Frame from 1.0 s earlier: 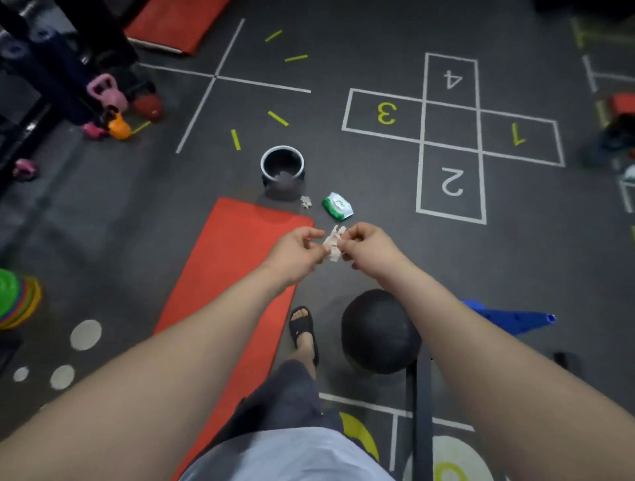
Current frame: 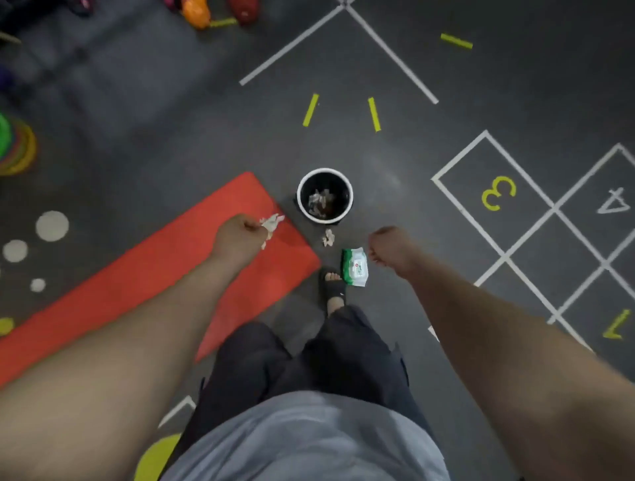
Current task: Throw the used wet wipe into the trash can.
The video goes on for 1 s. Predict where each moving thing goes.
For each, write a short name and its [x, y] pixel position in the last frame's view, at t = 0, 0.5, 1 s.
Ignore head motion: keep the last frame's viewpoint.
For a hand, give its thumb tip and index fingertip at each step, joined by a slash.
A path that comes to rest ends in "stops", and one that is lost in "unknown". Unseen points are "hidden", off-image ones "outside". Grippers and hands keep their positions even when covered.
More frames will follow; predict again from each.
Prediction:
crumpled white wet wipe: [271, 226] [304, 233] [301, 254]
left hand: [265, 228]/[267, 239] [299, 239]/[300, 239] [301, 256]/[298, 259]
right hand: [372, 244]/[369, 243] [346, 235]/[345, 237] [326, 246]/[327, 245]

